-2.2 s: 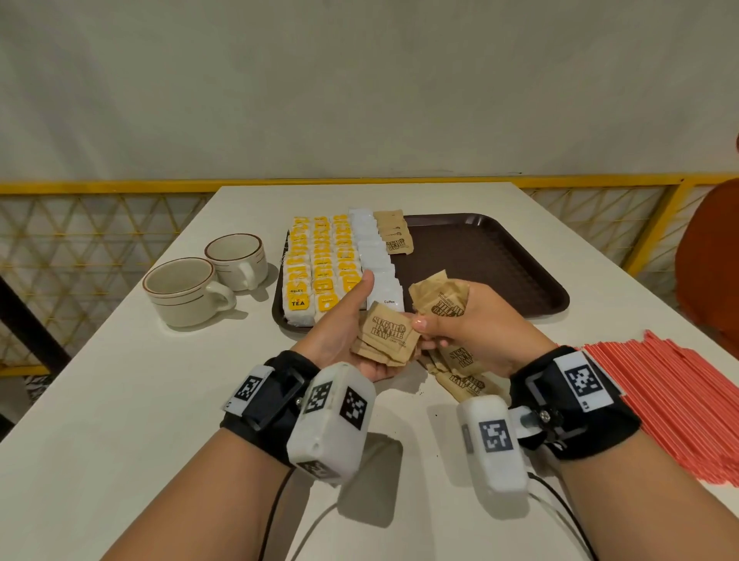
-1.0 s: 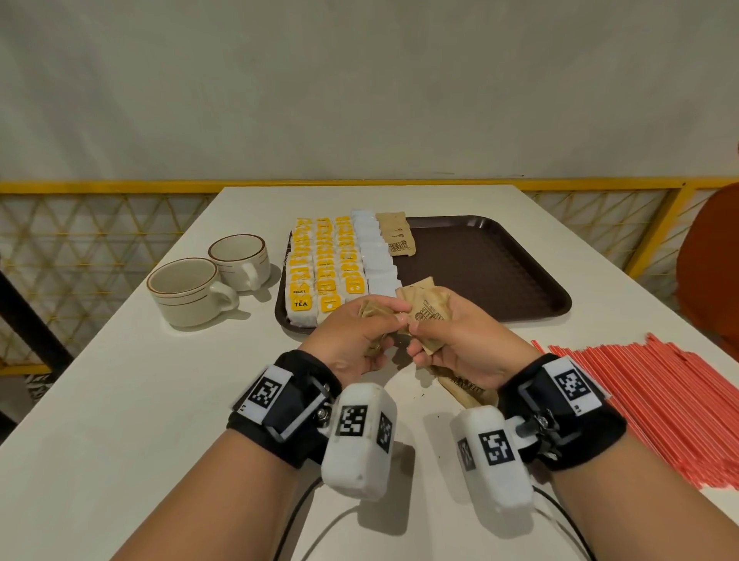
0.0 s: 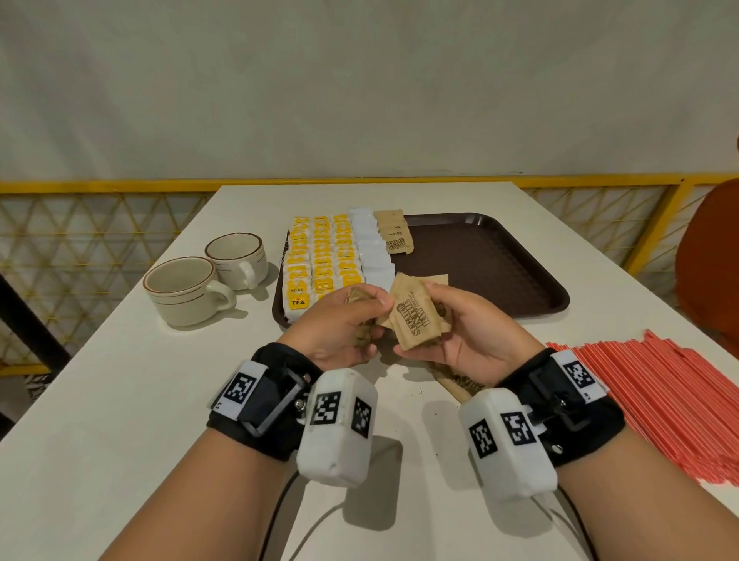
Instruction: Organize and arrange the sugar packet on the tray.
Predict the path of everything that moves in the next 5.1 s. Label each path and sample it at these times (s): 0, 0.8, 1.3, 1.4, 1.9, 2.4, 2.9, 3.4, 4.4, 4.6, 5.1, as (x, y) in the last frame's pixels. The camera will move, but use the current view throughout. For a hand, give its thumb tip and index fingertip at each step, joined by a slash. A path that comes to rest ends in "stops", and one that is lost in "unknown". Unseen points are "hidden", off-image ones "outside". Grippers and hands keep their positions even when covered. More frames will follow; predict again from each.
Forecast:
stack of brown sugar packets: (361, 315) (357, 319) (359, 302) (358, 292) (363, 298) (377, 319) (377, 310) (394, 330) (380, 310) (378, 301) (393, 309)
small bunch of brown sugar packets: (417, 310) (443, 310) (435, 302) (441, 294) (430, 319) (429, 301) (449, 312) hidden hidden hidden hidden
left hand: (393, 299)/(389, 300) (385, 306)/(381, 307) (372, 271)/(378, 280) (348, 252)/(369, 267) (374, 278)/(374, 259) (378, 265)/(411, 293) (388, 297)/(399, 285) (380, 263)/(428, 292) (408, 289)/(409, 283) (411, 295)/(410, 289) (388, 272)/(423, 284)
right hand: (418, 285)/(391, 294) (430, 277)/(435, 282) (418, 305)/(411, 307) (427, 283)/(411, 282) (409, 291)/(385, 286) (418, 293)/(410, 285) (444, 301)/(423, 249) (385, 306)/(380, 247) (364, 344)/(354, 291) (391, 326)/(363, 272) (398, 321)/(383, 308)

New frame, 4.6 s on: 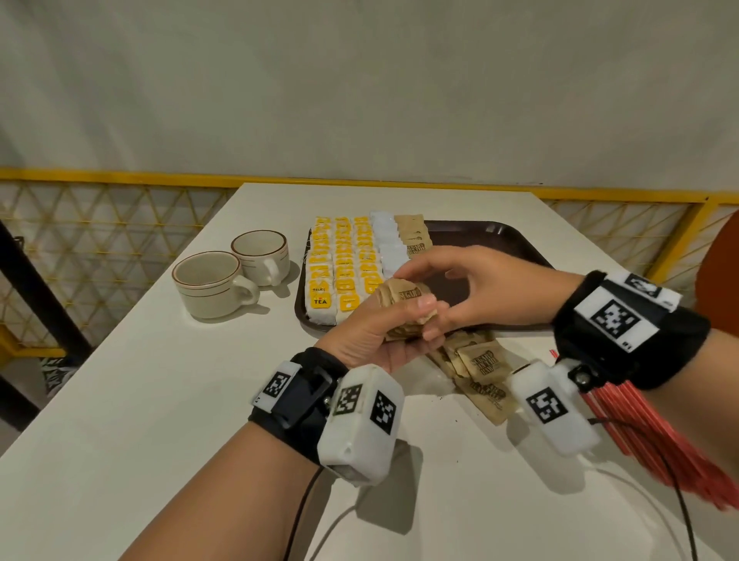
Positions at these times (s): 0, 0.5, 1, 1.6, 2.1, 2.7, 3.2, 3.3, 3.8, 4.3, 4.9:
stack of brown sugar packets: (406, 305) (421, 314) (357, 235) hidden hidden hidden hidden hidden hidden hidden hidden
small bunch of brown sugar packets: hidden hidden (468, 211) (430, 238) (432, 232) (432, 234) (437, 248) (436, 246) (428, 256) (427, 253) (425, 251)
left hand: (441, 301)/(440, 295) (423, 277)/(451, 291) (377, 214)/(388, 205) (413, 229)/(413, 229) (418, 230)/(419, 233) (420, 231)/(414, 230) (407, 236)/(405, 239) (406, 237)/(407, 240) (411, 240)/(406, 236) (408, 234)/(401, 233) (409, 232)/(402, 231)
right hand: (418, 331)/(392, 275) (425, 326)/(409, 312) (471, 217)/(455, 212) (436, 245)/(428, 236) (441, 240)/(438, 232) (441, 233)/(440, 229) (443, 244)/(441, 242) (440, 245)/(441, 243) (434, 255)/(436, 251) (431, 248)/(432, 245) (433, 252)/(443, 242)

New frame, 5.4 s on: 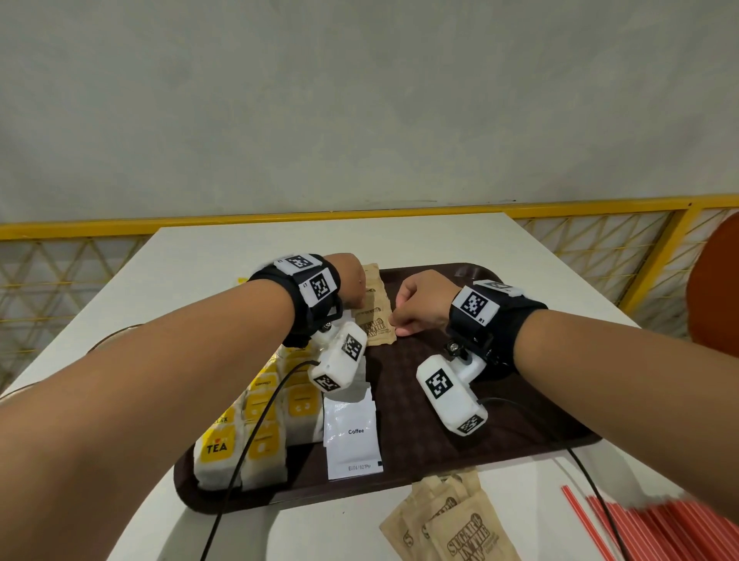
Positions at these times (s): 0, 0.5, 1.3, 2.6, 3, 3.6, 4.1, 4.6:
stack of brown sugar packets: hidden hidden (359, 274) (396, 337) (394, 346) (388, 349) stops
left hand: (363, 295)/(356, 293) (352, 275)/(346, 278) (370, 239)/(383, 242) (379, 306)/(375, 307) (373, 301)/(368, 299) (375, 326)/(376, 317) (357, 285)/(360, 291) (396, 265)/(418, 261)
right hand: (395, 326)/(400, 316) (393, 315)/(388, 310) (361, 267)/(359, 265) (393, 332)/(404, 332) (398, 337)/(402, 336) (397, 348)/(403, 329) (399, 343)/(399, 325) (381, 287)/(371, 285)

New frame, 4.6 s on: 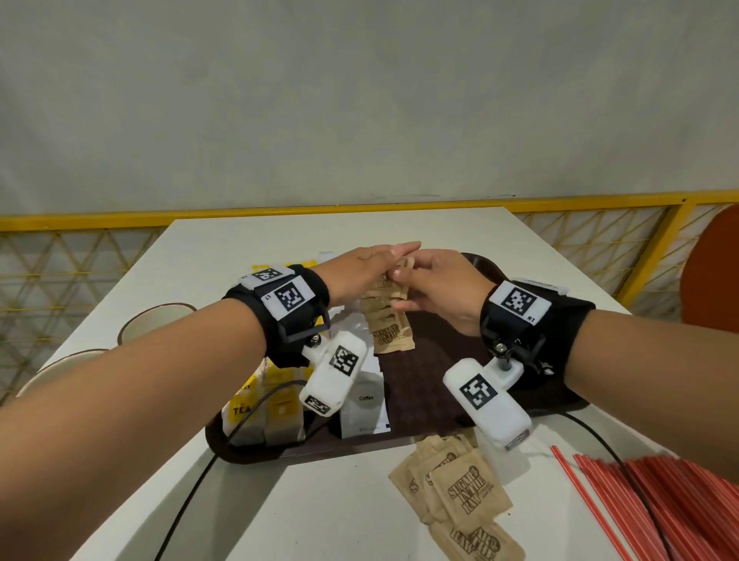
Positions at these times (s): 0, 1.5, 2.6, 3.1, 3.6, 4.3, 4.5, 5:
left hand: (402, 250)/(422, 247) (377, 310)/(374, 309) (356, 280)/(358, 283) (382, 315)/(376, 312) (379, 299)/(371, 300) (378, 304)/(368, 299) (378, 305)/(369, 301) (371, 288)/(356, 282)
right hand: (389, 270)/(379, 269) (400, 338)/(409, 327) (401, 319)/(403, 307) (410, 338)/(415, 319) (409, 333)/(414, 329) (408, 332)/(413, 332) (409, 334)/(417, 328) (404, 295)/(412, 306)

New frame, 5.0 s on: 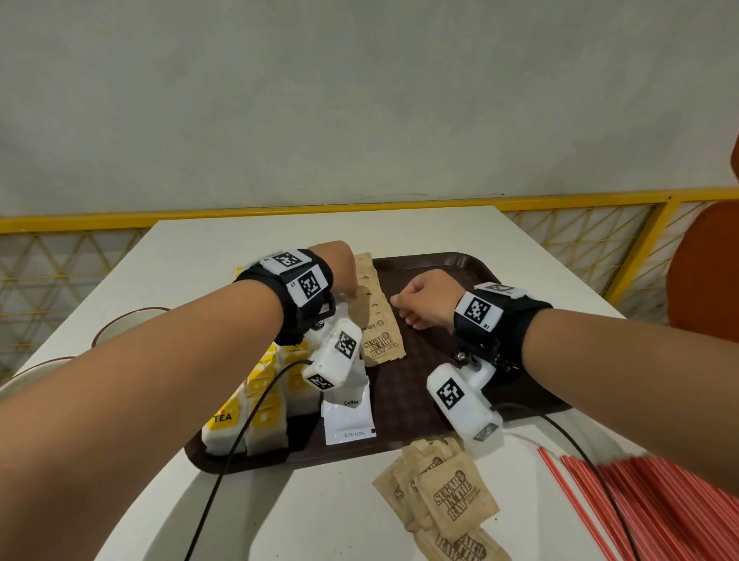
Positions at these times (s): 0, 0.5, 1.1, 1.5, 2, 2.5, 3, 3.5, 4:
loose bunch of brown sugar packets: (440, 497) (440, 497) (449, 500) (436, 533) (440, 539) (398, 547) (371, 412) (363, 424) (364, 416)
left hand: (359, 289)/(343, 284) (352, 288)/(345, 288) (399, 498)/(423, 479) outside/(419, 500) outside/(409, 514) outside/(353, 558) (348, 436)/(361, 403) (346, 443)/(360, 421) (319, 440)/(329, 423)
right hand: (391, 296)/(399, 307) (382, 295)/(388, 296) (446, 481)/(423, 444) outside/(404, 461) outside/(398, 492) outside (359, 475)/(339, 462) (377, 391)/(335, 411) (388, 420)/(375, 389)

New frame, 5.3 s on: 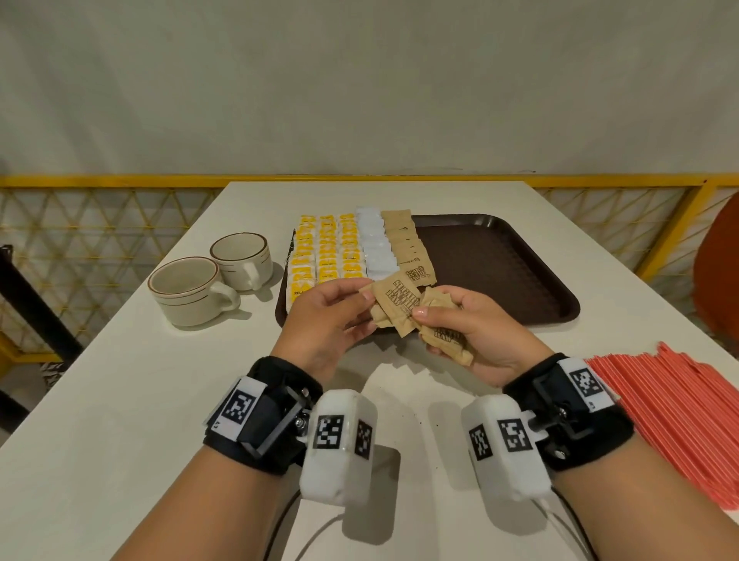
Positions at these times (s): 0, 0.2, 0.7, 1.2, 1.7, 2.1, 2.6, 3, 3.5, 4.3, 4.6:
loose bunch of brown sugar packets: (418, 315) (417, 310) (412, 317) (413, 333) (419, 324) (410, 326) (405, 303) (404, 320) (392, 314) (383, 326) (380, 325)
left hand: (370, 292)/(376, 286) (373, 282)/(403, 281) (358, 272)/(403, 291) (405, 321)/(422, 325) (407, 323)/(421, 324) (412, 331)/(414, 324) (378, 304)/(381, 295) (412, 325)/(408, 313) (385, 313)/(391, 303) (355, 276)/(414, 306) (355, 279)/(410, 305)
right hand: (414, 311)/(409, 300) (409, 311)/(401, 299) (419, 320)/(416, 301) (410, 339)/(415, 320) (423, 299)/(420, 291) (422, 296)/(409, 290) (430, 297)/(427, 267) (405, 305)/(404, 292) (418, 310)/(416, 289) (395, 322)/(386, 313) (373, 336)/(371, 304)

